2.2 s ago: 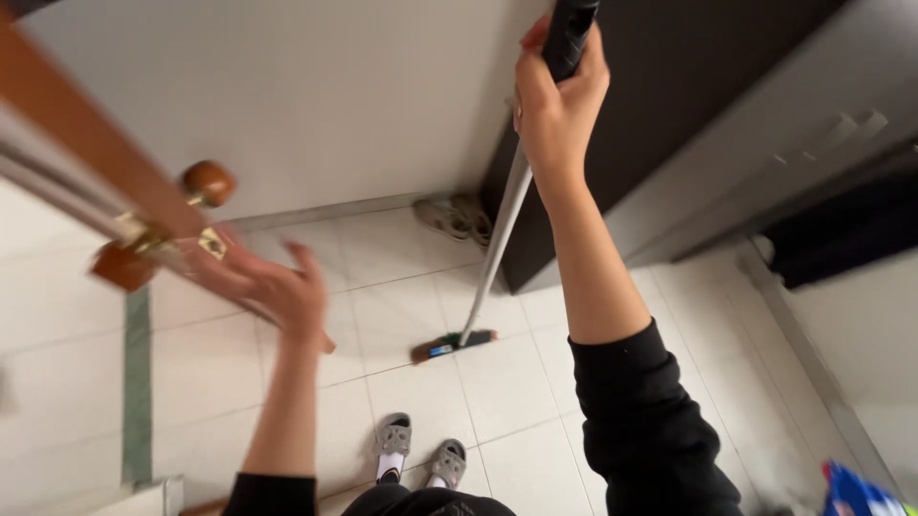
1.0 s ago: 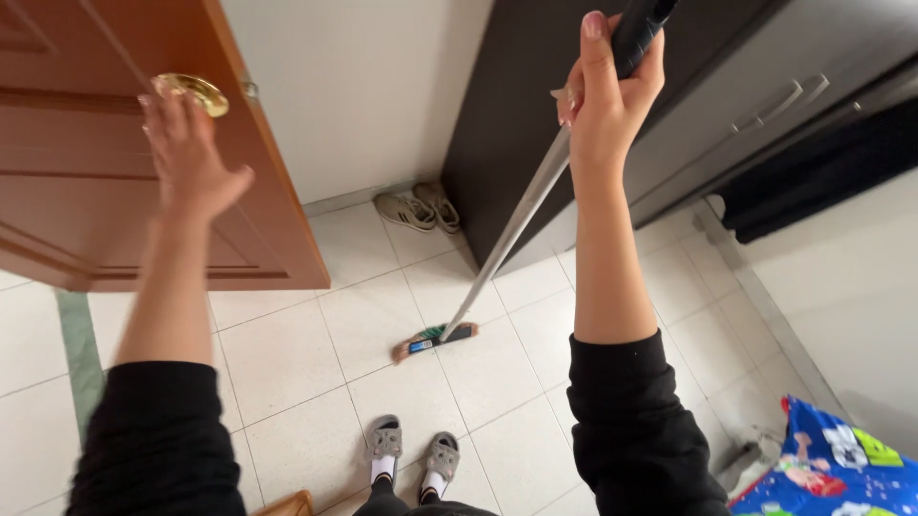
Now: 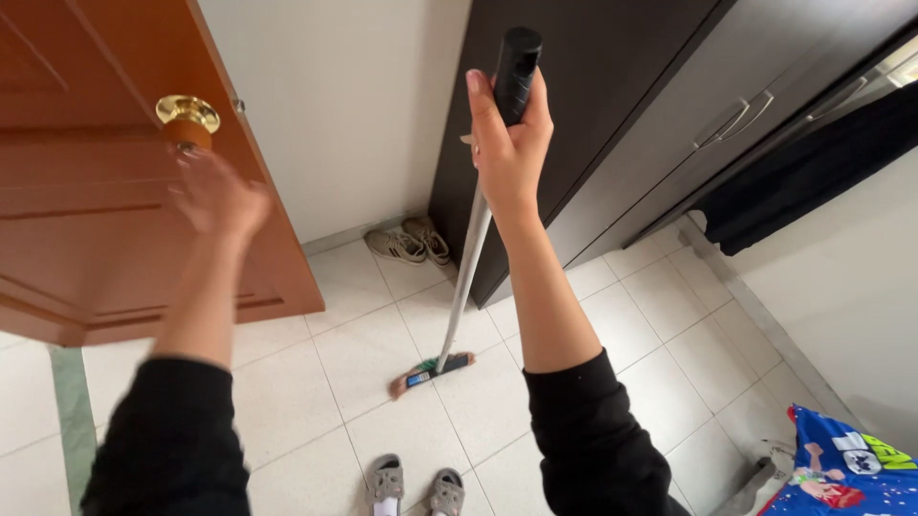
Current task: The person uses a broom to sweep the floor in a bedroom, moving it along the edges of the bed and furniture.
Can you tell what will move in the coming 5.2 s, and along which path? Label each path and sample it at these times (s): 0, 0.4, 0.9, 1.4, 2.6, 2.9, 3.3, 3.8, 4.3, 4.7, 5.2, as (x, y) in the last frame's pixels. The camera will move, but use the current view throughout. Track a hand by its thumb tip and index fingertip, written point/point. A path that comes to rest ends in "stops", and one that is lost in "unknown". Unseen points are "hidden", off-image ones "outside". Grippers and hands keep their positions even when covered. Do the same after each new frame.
broom with grey handle: (475, 236) (604, 286) (610, 345) (339, 371) (113, 338) outside outside outside outside outside outside
left hand: (273, 195)/(215, 150) (593, 325)/(565, 300) (590, 365)/(571, 375) (344, 377)/(343, 383) (156, 335)/(151, 337) (7, 352)/(10, 358) outside outside outside outside outside
right hand: (480, 77)/(492, 89) (822, 116)/(816, 131) (799, 236)/(785, 268) (510, 314)/(511, 333) (39, 109)/(60, 124) outside outside outside unknown

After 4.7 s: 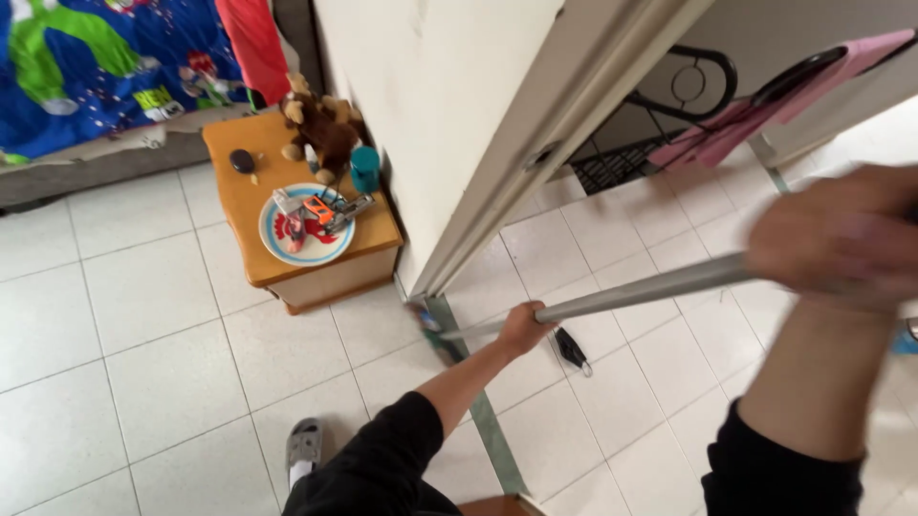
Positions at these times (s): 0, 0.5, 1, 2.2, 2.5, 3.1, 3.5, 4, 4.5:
broom with grey handle: (552, 312) (525, 269) (499, 281) (424, 322) stops
small dark oval case: (242, 161) (242, 161) (242, 161) (227, 194) (216, 208) (219, 225) hidden hidden hidden
wooden drawer: hidden hidden hidden (209, 187) (241, 217) (213, 223) (212, 219) (199, 203) (214, 209)
small clear spray bottle: (311, 156) (311, 156) (311, 156) (311, 156) (311, 156) (311, 156) (311, 156) (220, 246) (201, 201)
left hand: (555, 322)/(545, 324) (529, 281)/(513, 279) (358, 291)/(353, 287) (240, 239)/(240, 243) (272, 251)/(272, 259) (213, 260)/(217, 270) (204, 257)/(203, 263) (198, 237)/(197, 242) (202, 221)/(216, 243)
right hand: (838, 255)/(832, 273) (613, 157)/(614, 157) (500, 191)/(553, 188) (223, 201)/(228, 185) (211, 217)/(218, 203) (212, 245)/(216, 222) (293, 168)/(306, 145) (220, 252)/(218, 250) (240, 181)/(254, 170)

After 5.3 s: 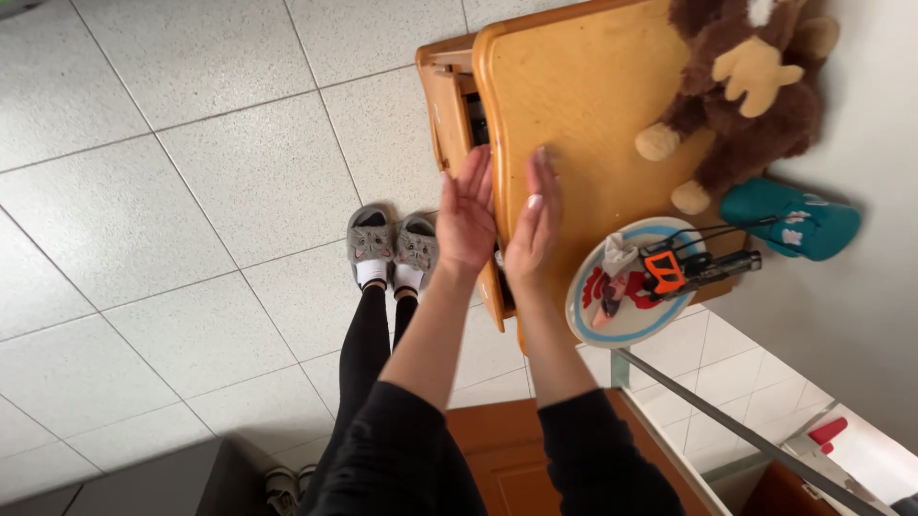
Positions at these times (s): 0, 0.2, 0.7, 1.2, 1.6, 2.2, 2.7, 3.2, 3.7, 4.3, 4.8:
broom with grey handle: (717, 416) (717, 416) (717, 416) (717, 416) (717, 416) (876, 476) outside outside outside outside outside
wooden drawer: (470, 172) (470, 172) (476, 197) (468, 203) stops
left hand: (444, 172)/(482, 148) (450, 171)/(488, 151) (429, 221)/(450, 238) (616, 467)/(631, 426) outside outside outside outside (499, 407)/(489, 399) outside outside
right hand: (533, 197)/(526, 159) (481, 224)/(464, 189) (503, 293)/(483, 287) (584, 355)/(575, 372) (588, 435)/(579, 421) (817, 469)/(836, 449) outside unknown

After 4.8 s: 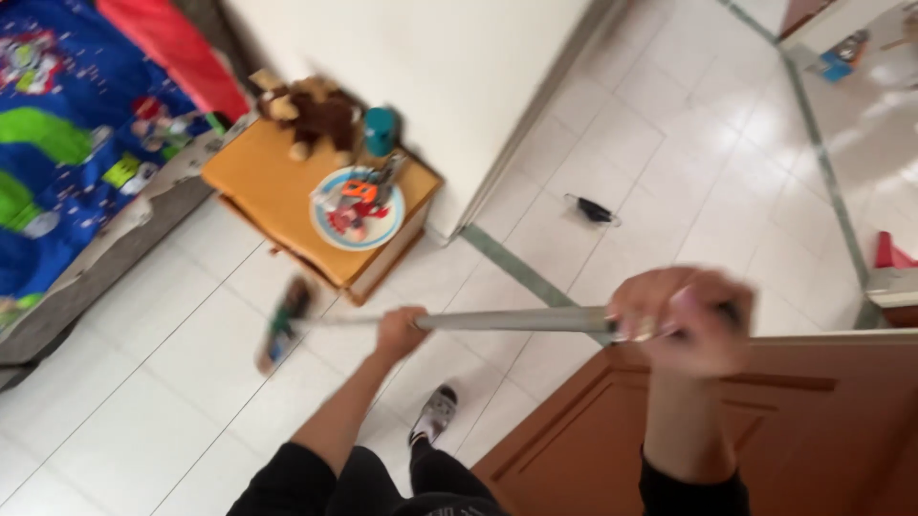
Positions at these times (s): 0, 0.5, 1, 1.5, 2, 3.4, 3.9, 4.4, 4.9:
broom with grey handle: (438, 321) (633, 229) (608, 199) (569, 130) (546, 149) stops
blue Ben 10 bedspread: (72, 151) (72, 151) (72, 151) (72, 151) (72, 151) (72, 151) outside outside outside
left hand: (433, 323)/(427, 320) (607, 253)/(587, 261) (576, 238)/(556, 225) (495, 213)/(489, 207) (311, 234)/(312, 235) outside outside outside outside
right hand: (678, 297)/(670, 328) (841, 133)/(818, 138) (750, 17)/(750, 29) (636, 2)/outside (358, 202)/(346, 184) outside outside outside outside

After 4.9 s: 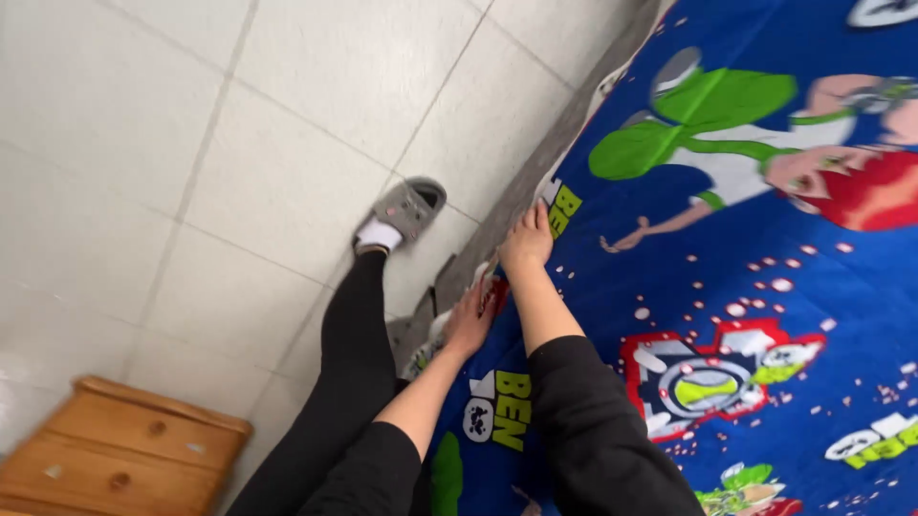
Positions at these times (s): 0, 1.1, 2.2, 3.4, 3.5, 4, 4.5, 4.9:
blue Ben 10 bedspread: (717, 315) (763, 299) (454, 424) stops
left hand: (489, 301)/(481, 281) (504, 301)/(494, 285) (569, 291)/(562, 272) outside outside (853, 337)/(793, 286) (393, 488)/(407, 435) outside
right hand: (503, 240)/(513, 223) (512, 249)/(524, 237) (503, 272)/(501, 264) outside outside (875, 365)/(866, 347) (369, 459)/(377, 437) outside

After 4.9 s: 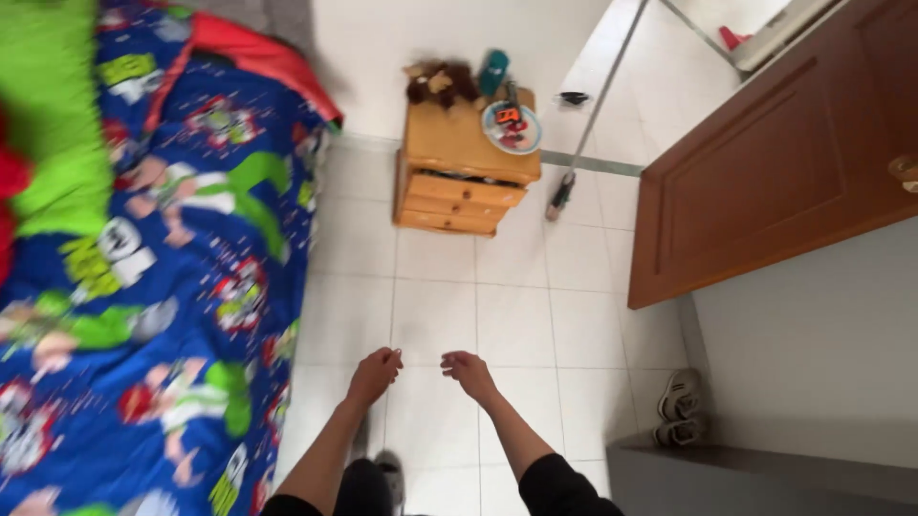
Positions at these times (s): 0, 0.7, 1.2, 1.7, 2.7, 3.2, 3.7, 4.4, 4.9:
blue-rimmed plate with toys on it: (511, 128) (511, 128) (511, 137) (505, 150) (506, 166) stops
brown plush moose: (442, 83) (442, 83) (442, 83) (447, 91) (434, 124) stops
teal water bottle: (492, 72) (492, 72) (492, 72) (492, 72) (478, 93) (479, 105) stops
wooden nightstand: (466, 158) (466, 158) (466, 158) (466, 158) (467, 149) (464, 147) (465, 142) (449, 186) (494, 126)
left hand: (399, 348)/(397, 364) (425, 176)/(414, 184) (421, 142)/(395, 126) (434, 114)/(416, 85) (420, 163)/(396, 172) (410, 167)/(414, 179) (402, 167)/(408, 178) (366, 255)/(370, 263) (559, 123)/(553, 122)
right hand: (450, 358)/(441, 354) (540, 201)/(536, 202) (535, 160)/(536, 166) (522, 169)/(527, 172) (487, 86)/(471, 64) (540, 184)/(539, 194) (536, 196)/(532, 203) (525, 251)/(515, 260) (616, 65)/(633, 52)

